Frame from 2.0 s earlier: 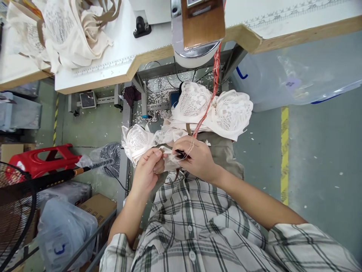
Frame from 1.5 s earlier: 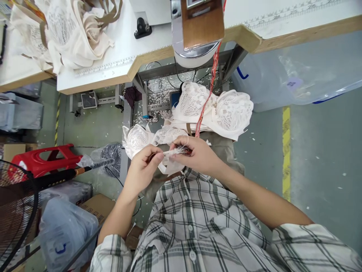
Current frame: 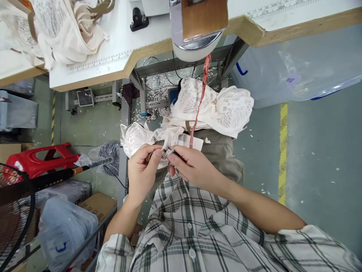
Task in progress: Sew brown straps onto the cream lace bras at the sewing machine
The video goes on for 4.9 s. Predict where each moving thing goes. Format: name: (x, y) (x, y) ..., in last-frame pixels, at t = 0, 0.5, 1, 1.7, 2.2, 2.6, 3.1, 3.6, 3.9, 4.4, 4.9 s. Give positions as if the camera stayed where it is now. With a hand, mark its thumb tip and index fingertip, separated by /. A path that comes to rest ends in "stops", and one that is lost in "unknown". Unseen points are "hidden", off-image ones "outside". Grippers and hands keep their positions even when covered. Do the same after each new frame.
black thread snips on a red cord: (172, 153) (173, 152) (173, 150) (176, 155) (176, 158) (187, 149) (180, 157) (180, 166) (179, 152) (173, 154) (172, 154)
left hand: (160, 151)/(164, 149) (160, 149)/(163, 148) (163, 152)/(166, 150) (164, 155)/(167, 153) (164, 158)/(167, 156) (161, 156)/(164, 156) (162, 161)/(166, 157) (164, 158)/(165, 165) (157, 154)/(160, 156) (156, 154)/(159, 162) (157, 153)/(161, 161)
right hand: (167, 156)/(171, 167) (167, 155)/(172, 168) (169, 151)/(174, 164) (172, 149)/(172, 161) (171, 150)/(173, 164) (180, 152)/(177, 154) (172, 156)/(169, 155) (172, 160)/(172, 164) (175, 155)/(170, 156) (167, 158)/(176, 168) (168, 159)/(174, 170)

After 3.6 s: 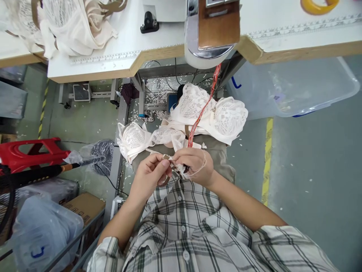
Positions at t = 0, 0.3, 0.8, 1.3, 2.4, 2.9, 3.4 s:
cream lace bra: (164, 141) (163, 144) (163, 145) (164, 143) (163, 143) (165, 144) (164, 130)
black thread snips on a red cord: (181, 168) (182, 153) (175, 156) (174, 155) (188, 146) (191, 135) hidden
left hand: (166, 159)/(166, 166) (159, 154)/(161, 156) (159, 153)/(161, 162) (160, 154)/(163, 161) (160, 155)/(165, 161) (160, 155)/(163, 162) (169, 147)/(176, 160)
right hand: (173, 161)/(174, 165) (178, 156)/(172, 157) (170, 159)/(178, 170) (170, 160)/(175, 171) (174, 154)/(179, 152) (178, 142)/(184, 148) (190, 149)/(186, 130)

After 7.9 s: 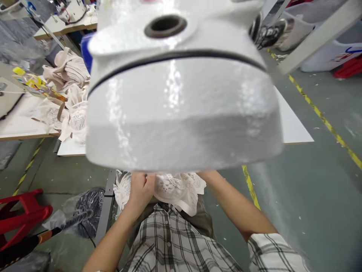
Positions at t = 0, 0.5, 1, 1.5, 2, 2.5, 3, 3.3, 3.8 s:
cream lace bra: (173, 189) (165, 189) (160, 197) (157, 204) (158, 204) (158, 206) (161, 226) (156, 232) (152, 229)
left hand: (152, 168)/(151, 182) (155, 167)/(153, 170) (154, 192)/(145, 201) (152, 194)/(146, 204) (151, 194)/(147, 202) (150, 195)/(147, 202) (157, 210)/(159, 215) (159, 213)/(160, 207) (155, 215)/(152, 203)

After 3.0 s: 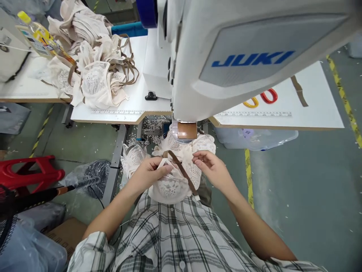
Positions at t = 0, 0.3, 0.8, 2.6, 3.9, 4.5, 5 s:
cream lace bra: (173, 181) (170, 183) (166, 181) (162, 200) hidden (182, 176) (192, 172)
brown strap: hidden hidden hidden (353, 33) outside hidden hidden
left hand: (172, 166)/(172, 172) (174, 168)/(173, 165) (169, 170)/(166, 162) (97, 191)/(112, 183) unknown
right hand: (194, 160)/(192, 156) (174, 172)/(172, 164) (166, 167)/(167, 168) (163, 162)/(158, 156) (327, 30)/(323, 36) (203, 156)/(196, 158) (198, 143)/(190, 146)

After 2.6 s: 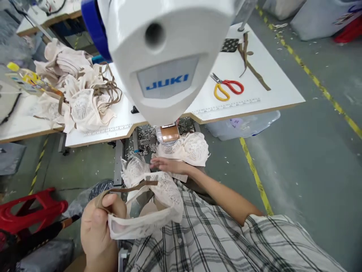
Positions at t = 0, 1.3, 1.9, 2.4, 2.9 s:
cream lace bra: (156, 204) hidden (172, 177) (180, 172) (179, 175)
brown strap: (244, 51) outside (185, 138) (169, 130) (198, 106)
right hand: (158, 169)/(153, 164) (256, 38)/(256, 41) (185, 155)/(181, 158) (179, 145)/(175, 149) (193, 138)/(187, 145)

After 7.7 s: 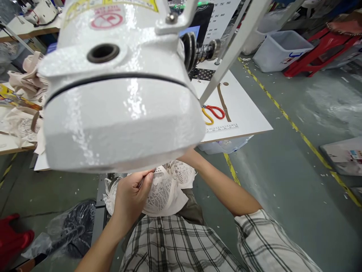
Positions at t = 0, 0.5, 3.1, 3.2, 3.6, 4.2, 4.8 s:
cream lace bra: (161, 193) (162, 190) (169, 179) (170, 179) (164, 181) (161, 184) (185, 199)
left hand: (150, 175)/(155, 170) (145, 176)/(147, 168) (163, 182)/(162, 166) (161, 183)/(160, 168) (146, 173)/(145, 165) (148, 173)/(142, 165) (155, 189)/(158, 186)

